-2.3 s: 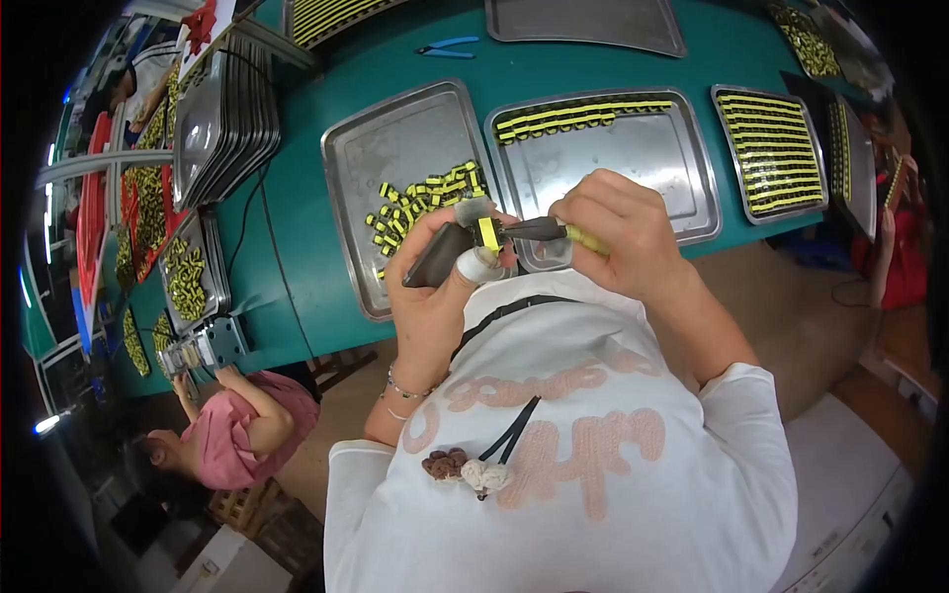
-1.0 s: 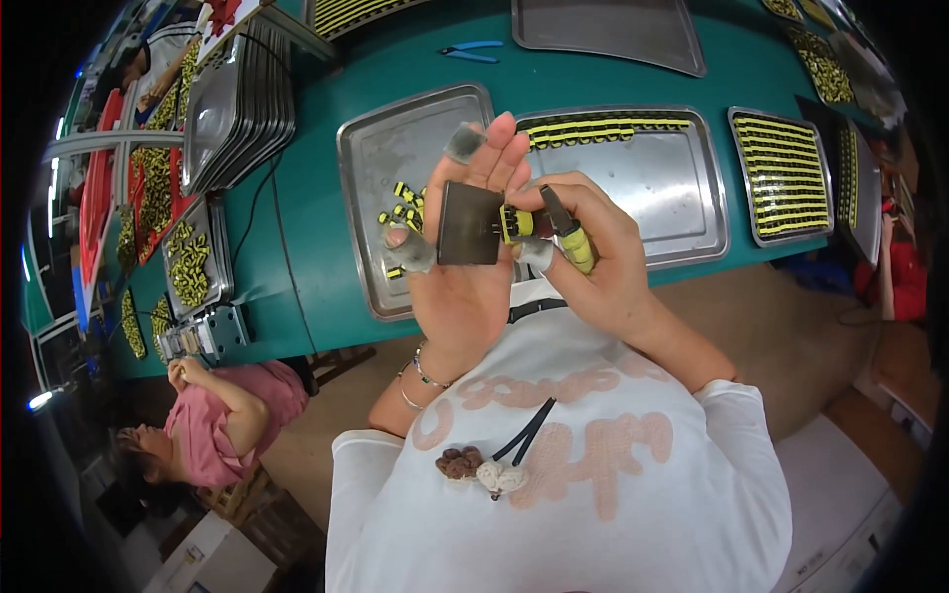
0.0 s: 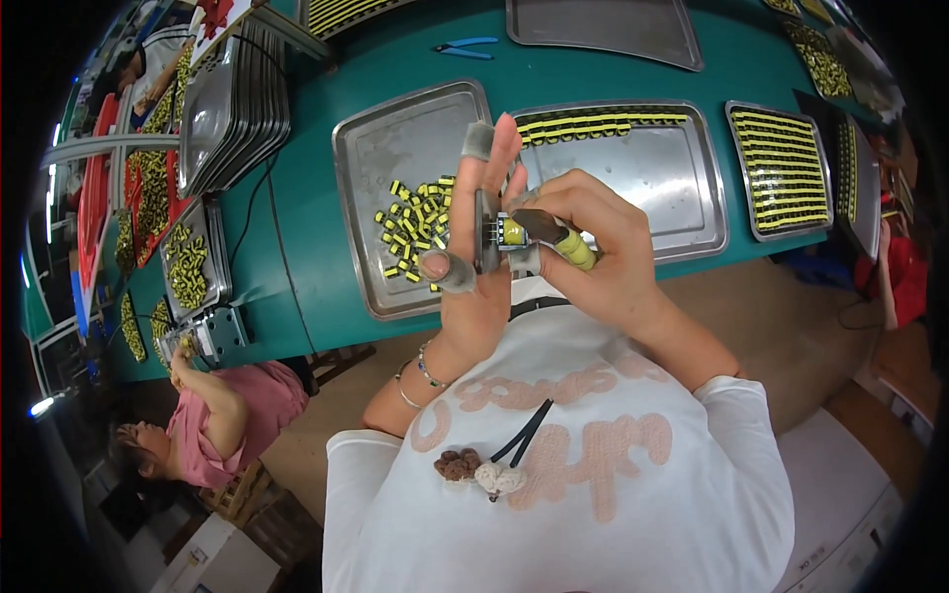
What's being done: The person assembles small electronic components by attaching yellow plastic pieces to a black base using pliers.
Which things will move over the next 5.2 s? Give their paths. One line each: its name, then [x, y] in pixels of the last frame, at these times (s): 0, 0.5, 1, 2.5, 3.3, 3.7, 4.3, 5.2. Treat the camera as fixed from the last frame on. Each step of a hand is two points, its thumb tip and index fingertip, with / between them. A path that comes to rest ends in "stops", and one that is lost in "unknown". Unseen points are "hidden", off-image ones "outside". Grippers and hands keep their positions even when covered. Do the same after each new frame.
needle-nose pliers with yellow-taped handles: [558, 237] [554, 230] [541, 262] [663, 144] [574, 210] [579, 225] [567, 223] [588, 208]
dark square plate: [483, 231] [494, 223] [522, 222] [358, 184] [455, 215] [462, 232] [450, 238] [447, 232]
yellow and black component: [510, 231] [511, 229] [526, 249] [651, 140] hidden hidden hidden hidden
yellow and black component: hidden hidden hidden [382, 178] [509, 206] [515, 227] [504, 217] [502, 210]
left hand: [397, 263]/[472, 129] [429, 219]/[492, 136] [495, 202]/[541, 184] [374, 182]/[378, 173] [494, 206]/[503, 175] [499, 230]/[510, 196] [514, 235]/[490, 197] [501, 219]/[484, 179]
right hand: [551, 245]/[528, 218] [550, 250]/[523, 210] [552, 257]/[525, 235] [650, 148]/[654, 137] [594, 228]/[571, 188] [607, 236]/[578, 205] [593, 237]/[572, 206] [573, 230]/[565, 199]

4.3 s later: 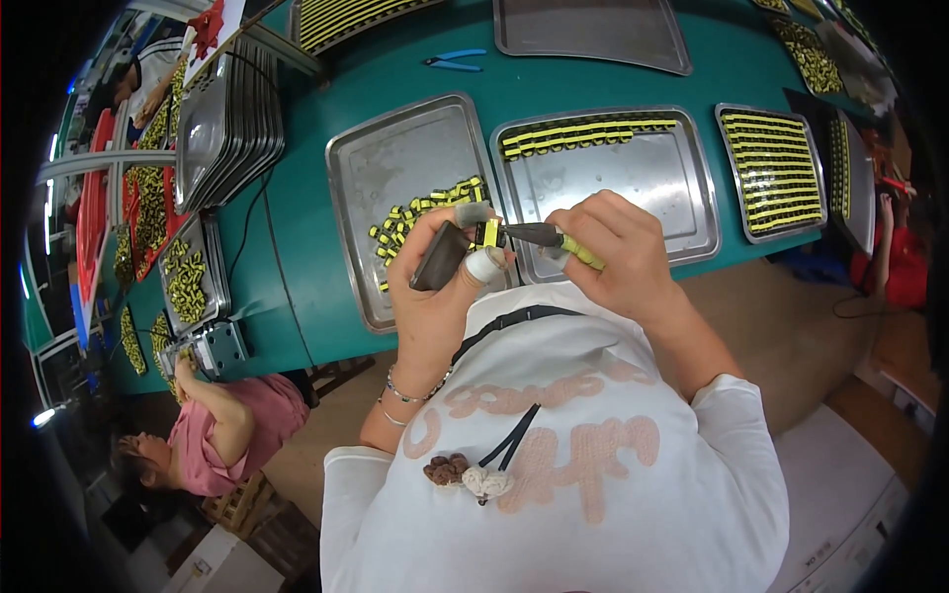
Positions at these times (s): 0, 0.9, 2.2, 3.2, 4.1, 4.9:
needle-nose pliers with yellow-taped handles: [555, 237] [575, 222] [525, 237] [537, 261] [643, 138] [549, 235]
dark square plate: [439, 256] [436, 251] [446, 228] [503, 231] [416, 209] [428, 248]
yellow and black component: [491, 234] [489, 227] [482, 228] [517, 242] [637, 144] hidden
left hand: [501, 253]/[478, 215] [487, 237]/[471, 197] [358, 246]/[436, 136] [483, 195]/[508, 183] [422, 214]/[414, 202] [451, 228]/[468, 201]
right hand: [581, 250]/[559, 220] [560, 244]/[552, 214] [518, 244]/[484, 209] [538, 250]/[515, 231] [645, 149]/[646, 129] [542, 255]/[538, 230]

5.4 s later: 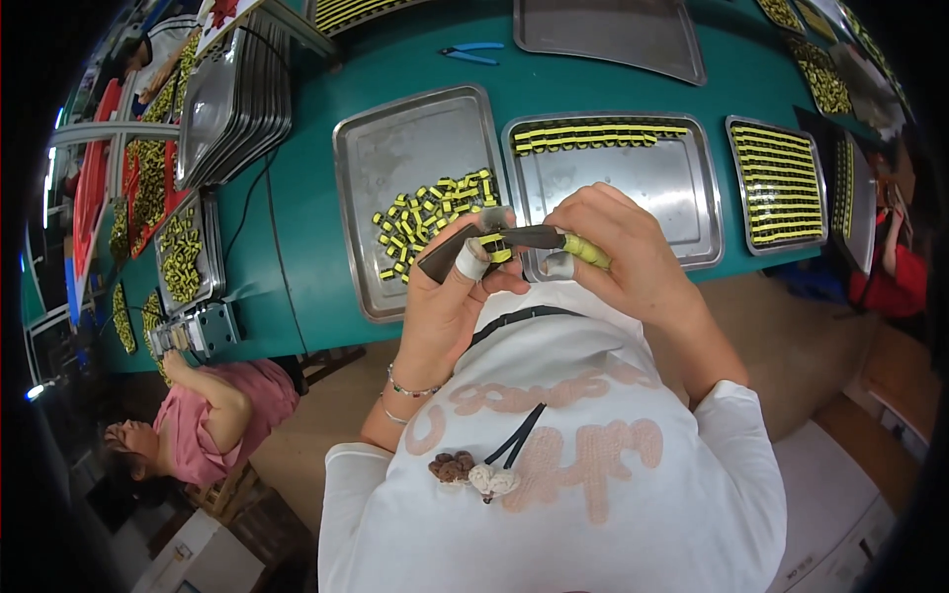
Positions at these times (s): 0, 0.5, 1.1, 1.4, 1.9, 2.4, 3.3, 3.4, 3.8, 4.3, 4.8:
needle-nose pliers with yellow-taped handles: [558, 240] [568, 253] [558, 248] [560, 243] [556, 242] [554, 244] [563, 200] [562, 205] [535, 234] [536, 247] [536, 260]
dark square plate: [446, 254] [459, 259] [443, 272] [438, 269] [443, 267] [441, 266] [441, 239] [436, 231] [458, 231] [467, 239] [477, 250]
yellow and black component: [495, 246] [512, 253] [494, 244] [488, 238] [489, 232] [488, 232] [524, 228] [518, 224] [495, 230] [498, 238] [495, 253]
left hand: [475, 249]/[490, 212] [493, 256]/[506, 221] [505, 266]/[479, 221] [503, 259]/[473, 218] [502, 253]/[472, 214] [497, 247]/[468, 211] [426, 216]/[450, 187] [388, 214]/[436, 168] [389, 223]/[453, 148] [395, 253]/[458, 150] [424, 279]/[476, 163]
right hand: [583, 257]/[558, 228] [592, 256]/[574, 234] [582, 260]/[566, 232] [562, 259]/[566, 231] [575, 259]/[568, 230] [577, 261]/[565, 231] [537, 236]/[515, 210] [530, 241]/[514, 206] [511, 245]/[499, 206] [521, 256]/[501, 218] [534, 260]/[509, 234]

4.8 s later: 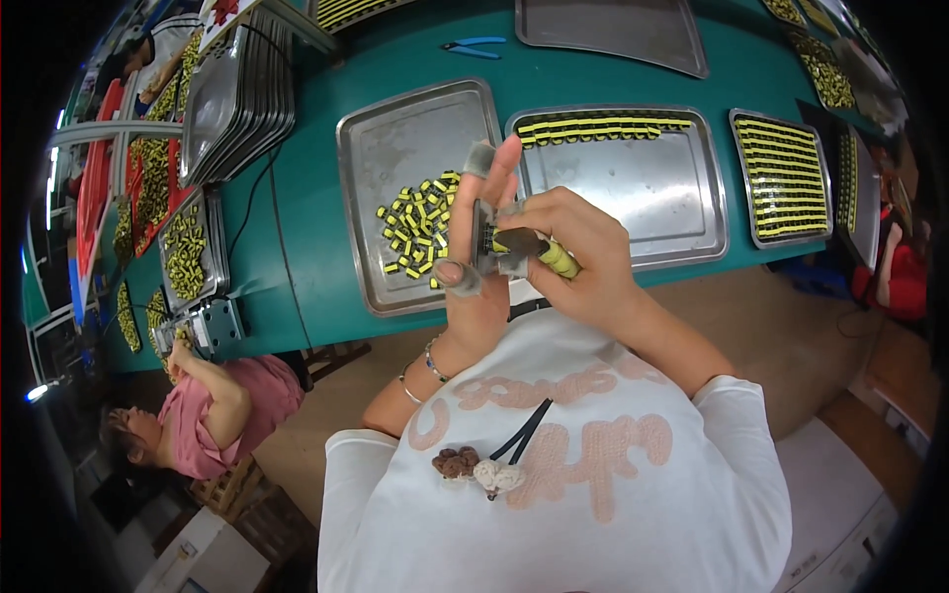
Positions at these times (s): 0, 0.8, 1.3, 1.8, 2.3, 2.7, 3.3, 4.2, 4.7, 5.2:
needle-nose pliers with yellow-taped handles: [540, 248] [540, 240] [538, 228] [663, 158] [669, 139] [669, 137] [596, 209] [574, 248] [572, 239] [574, 239]
dark square plate: [480, 236] hidden hidden hidden [447, 203] [420, 191] [461, 209] [473, 247] [459, 252] [456, 253]
yellow and black component: [498, 242] hidden hidden [650, 151] [662, 145] [660, 143] hidden hidden hidden hidden
yellow and black component: hidden hidden hidden hidden hidden [442, 186] [503, 197] [523, 251] [508, 235] [505, 230]
left hand: [426, 265]/[478, 151] [523, 186]/[546, 195] [513, 185]/[544, 195] [454, 208]/[448, 187] [447, 217]/[449, 189] [442, 195]/[434, 177] [473, 197]/[504, 174] [512, 256]/[511, 212] [527, 255]/[504, 216] [522, 251]/[495, 215]
right hand: [538, 249]/[513, 222] [547, 244]/[533, 223] [539, 238]/[529, 208] [658, 169]/[660, 143] [670, 151]/[672, 132] [665, 149]/[672, 130] [597, 215]/[589, 194] [600, 251]/[584, 228] [597, 252]/[575, 226] [593, 254]/[576, 223]

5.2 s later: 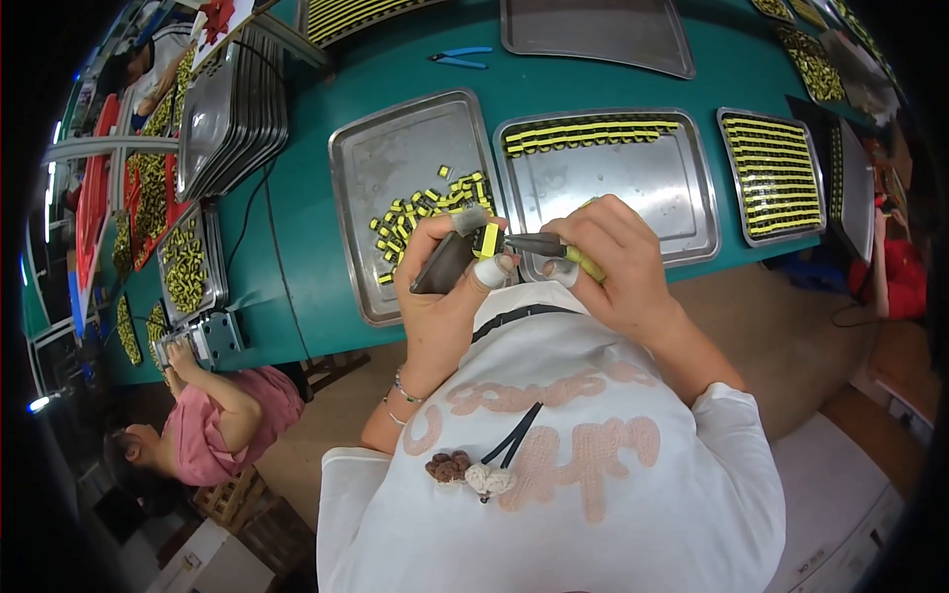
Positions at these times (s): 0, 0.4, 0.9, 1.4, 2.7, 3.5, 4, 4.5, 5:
needle-nose pliers with yellow-taped handles: [558, 246] [550, 250] [551, 224] [558, 221] [546, 251] [677, 149] [673, 142] [689, 157] [570, 209]
dark square plate: [442, 264] [444, 267] [455, 255] [442, 234] [500, 235] [426, 185] [404, 171] [414, 164] [450, 202]
yellow and black component: [488, 240] [488, 241] [514, 240] [501, 227] [513, 234] [664, 143] [665, 146] hidden hidden
yellow and black component: [443, 170] [443, 170] [443, 170] [443, 170] [443, 170] hidden hidden [449, 154] [504, 193]
left hand: [506, 259]/[479, 226] [510, 261]/[477, 230] [501, 244]/[492, 222] [379, 220]/[441, 168] [462, 200]/[520, 175] [450, 174]/[437, 169] [425, 176]/[416, 162] [428, 157]/[444, 136] [474, 197]/[496, 169]
right hand: [578, 260]/[558, 231] [570, 265]/[554, 237] [530, 253]/[517, 217] [512, 250]/[506, 212] [549, 259]/[527, 226] [672, 155]/[679, 137] [670, 151]/[674, 133] [677, 159]/[678, 155] [586, 226]/[568, 197]

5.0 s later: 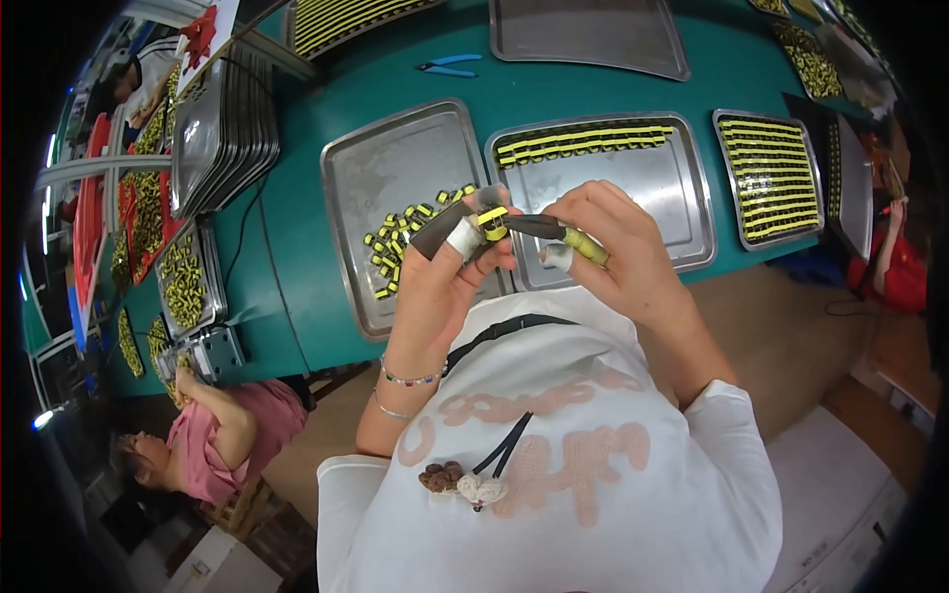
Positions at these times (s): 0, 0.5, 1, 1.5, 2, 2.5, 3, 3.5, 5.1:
needle-nose pliers with yellow-taped handles: [560, 233] [562, 256] [571, 261] [563, 261] [560, 267] [563, 265] [569, 254] [561, 257] [628, 287]
dark square plate: [439, 231] [449, 263] [447, 267] [443, 280] [443, 289] [467, 294] [428, 268] [435, 277] [449, 303]
yellow and black component: [492, 222] [504, 259] [505, 259] [495, 252] [493, 258] [495, 251] [477, 250] [482, 251] [485, 269]
left hand: [462, 226]/[484, 194] [477, 262]/[490, 225] [481, 267]/[494, 225] [494, 271]/[481, 226] [496, 274]/[481, 232] [469, 289]/[473, 232] [458, 258]/[464, 218] [473, 268]/[469, 220] [493, 286]/[465, 247]
right hand: [577, 249]/[558, 221] [591, 261]/[566, 239] [590, 272]/[570, 246] [577, 275]/[565, 249] [572, 274]/[561, 254] [564, 275]/[563, 256] [577, 272]/[568, 243] [571, 275]/[560, 244] [600, 280]/[604, 254]

